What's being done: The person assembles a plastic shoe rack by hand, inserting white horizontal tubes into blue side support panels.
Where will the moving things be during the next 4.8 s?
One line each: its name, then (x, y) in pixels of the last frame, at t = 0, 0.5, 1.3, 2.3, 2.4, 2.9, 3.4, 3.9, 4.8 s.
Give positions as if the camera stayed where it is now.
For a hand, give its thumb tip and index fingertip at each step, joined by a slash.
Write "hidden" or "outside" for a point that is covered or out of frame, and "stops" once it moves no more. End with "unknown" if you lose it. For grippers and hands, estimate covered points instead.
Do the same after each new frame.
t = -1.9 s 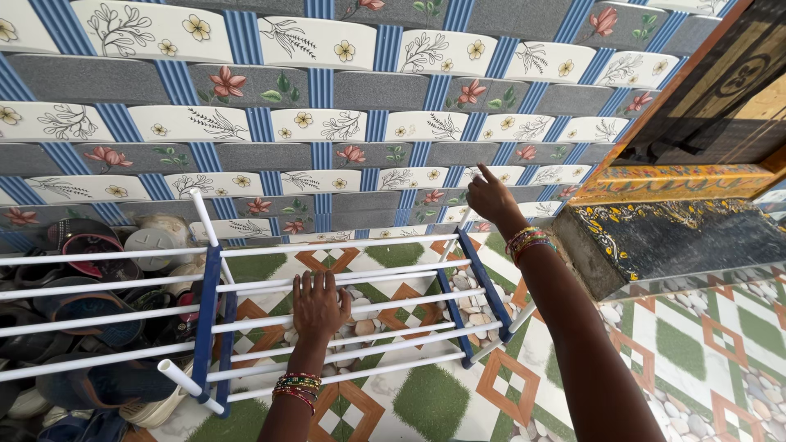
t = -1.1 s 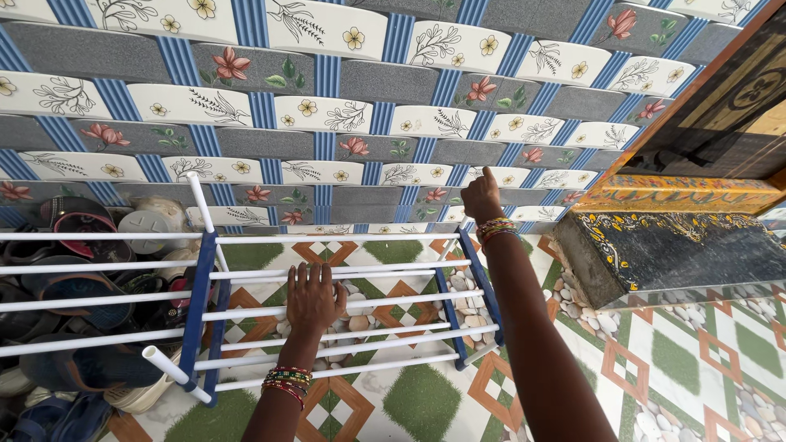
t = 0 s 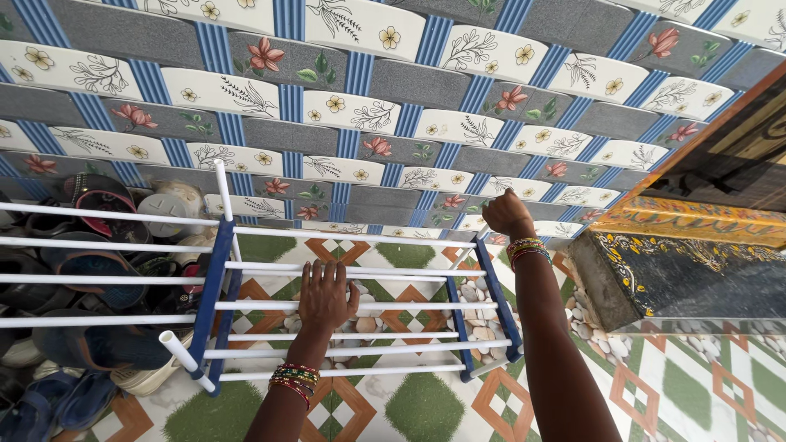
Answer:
blue and white shoe rack frame with upright posts: (359, 304) (355, 303) (357, 304) (357, 303) (356, 302) (356, 303) (354, 304) (353, 300) (352, 287)
left hand: (349, 284)/(337, 266) (347, 283)/(336, 264) (347, 282)/(335, 264) (348, 283)/(336, 264) (348, 283)/(336, 263) (348, 283)/(337, 262) (347, 283)/(336, 262) (346, 279)/(334, 261) (345, 266)/(332, 248)
right hand: (488, 212)/(497, 215) (488, 205)/(496, 203) (481, 217)/(490, 223) (529, 101)/(562, 79) (495, 141)/(522, 124) (512, 160)/(505, 188) (521, 171)/(502, 195) (512, 172)/(502, 180) (551, 235)/(515, 250)

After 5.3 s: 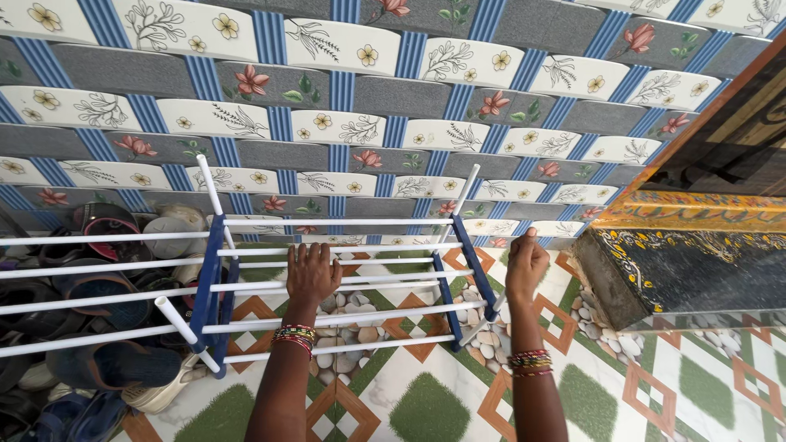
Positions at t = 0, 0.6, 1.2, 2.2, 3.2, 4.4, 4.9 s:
blue and white shoe rack frame with upright posts: (344, 281) (345, 276) (339, 268) (338, 263) stops
left hand: (335, 262)/(323, 246) (363, 326)/(366, 273) (340, 304)/(365, 264) (337, 298)/(349, 251) (342, 274)/(351, 248) (339, 279)/(350, 248) (339, 286)/(351, 251)
right hand: (533, 233)/(517, 260) (524, 234)/(518, 243) (489, 281)/(493, 277) (477, 273)/(474, 279) (475, 294)/(486, 298) (472, 302)/(476, 297) (470, 295)/(479, 301)

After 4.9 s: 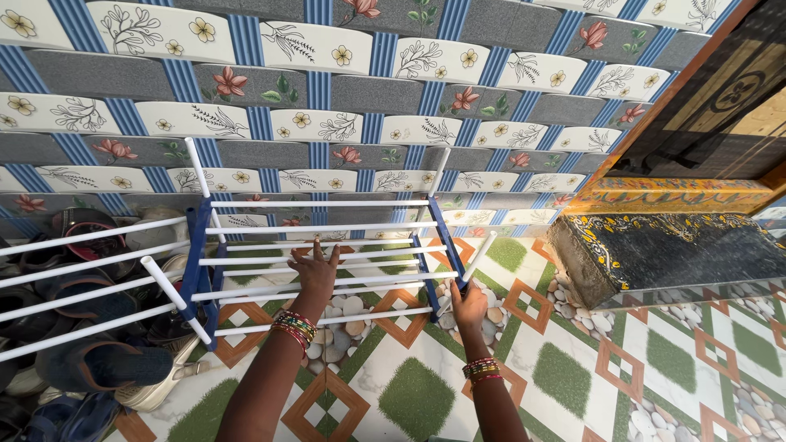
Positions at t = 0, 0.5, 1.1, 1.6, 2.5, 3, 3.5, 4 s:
left hand: (325, 280)/(336, 245) (324, 275)/(334, 244) (324, 276)/(335, 242) (323, 275)/(335, 243) (339, 296)/(339, 244) (287, 255)/(282, 221) (225, 212)/(176, 191) (234, 215)/(179, 182)
right hand: (451, 282)/(460, 287) (491, 223)/(488, 227) (495, 220)/(485, 247) (482, 179)/(503, 157) (459, 214)/(474, 197) (460, 209)/(478, 202) stops

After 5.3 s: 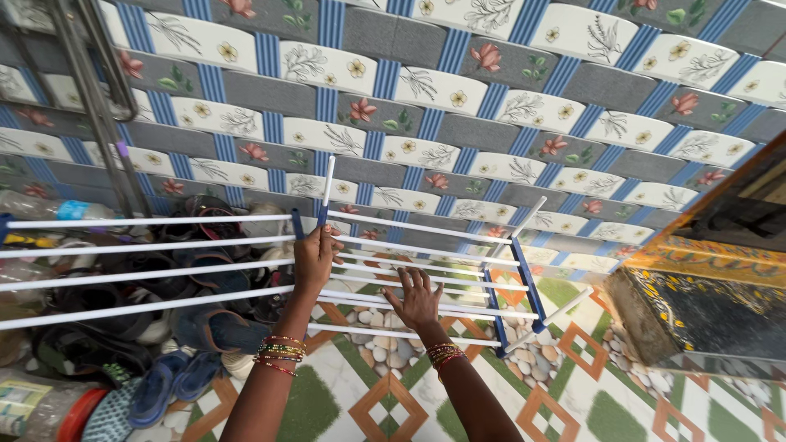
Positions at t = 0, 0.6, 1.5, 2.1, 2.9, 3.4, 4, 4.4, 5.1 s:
blue and white shoe rack frame with upright posts: (418, 277) (445, 282) (444, 282) (445, 283) (441, 286) (447, 282) (444, 282) (444, 290) (443, 296)
left hand: (331, 228)/(341, 236) (366, 252)/(356, 263) (365, 251)/(350, 269) (365, 243)/(355, 268) (363, 253)/(352, 270) (355, 245)/(350, 267) (351, 248)/(338, 267) (349, 252)/(338, 272) (349, 263)/(339, 279)
right hand: (384, 293)/(402, 270) (411, 294)/(425, 273) (414, 294)/(426, 272) (415, 294)/(426, 272) (412, 295)/(424, 273) (413, 294)/(425, 273) (412, 295)/(424, 272) (410, 302)/(423, 278) (408, 309)/(420, 285)

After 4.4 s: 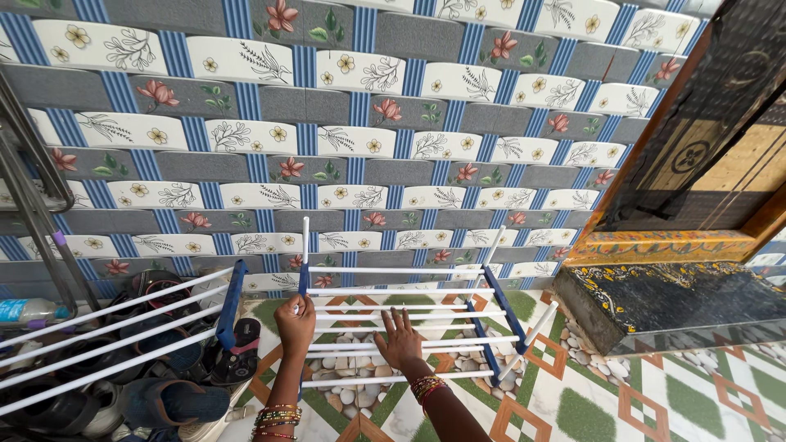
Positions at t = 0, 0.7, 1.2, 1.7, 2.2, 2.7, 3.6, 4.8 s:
blue and white shoe rack frame with upright posts: (403, 317) (401, 322) (399, 325) (400, 326) (399, 330) (401, 333) (405, 329) (401, 325)
left hand: (308, 295)/(299, 314) (306, 303)/(298, 320) (308, 307)/(294, 323) (316, 299)/(309, 315) (314, 306)/(300, 311) (318, 316)/(295, 293) (316, 314)/(311, 317) (173, 366)/(208, 364)
right hand: (375, 335)/(385, 310) (373, 341)/(383, 316) (371, 343)/(381, 318) (373, 342)/(383, 317) (346, 303)/(361, 282) (248, 294)/(261, 266) (300, 277)/(301, 268) (353, 334)/(359, 322)

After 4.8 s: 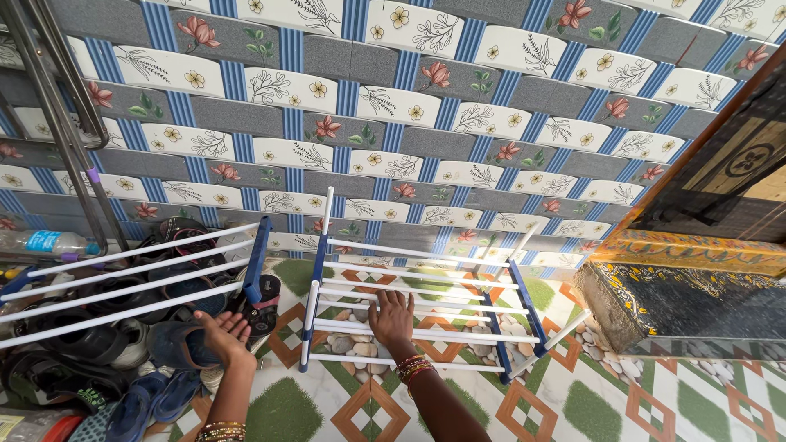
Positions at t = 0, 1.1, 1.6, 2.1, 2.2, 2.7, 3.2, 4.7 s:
shelf panel of four white tubes with blue ends: (128, 279) (105, 154) (384, 104) (472, 150) (448, 156) (380, 189) (444, 171) (406, 183)
left hand: (198, 314)/(230, 316) (247, 225)/(228, 219) (379, 225)/(381, 220) (375, 233)/(372, 238) (369, 242)/(367, 248) (356, 286)/(345, 276) (374, 255)/(369, 234) (374, 307)/(356, 295)
right hand: (373, 304)/(379, 293) (372, 305)/(379, 293) (384, 308)/(392, 289) (462, 298)/(473, 288) (460, 300)/(471, 289) (447, 310)/(455, 293) (445, 308)/(451, 296) (458, 212)/(448, 212)

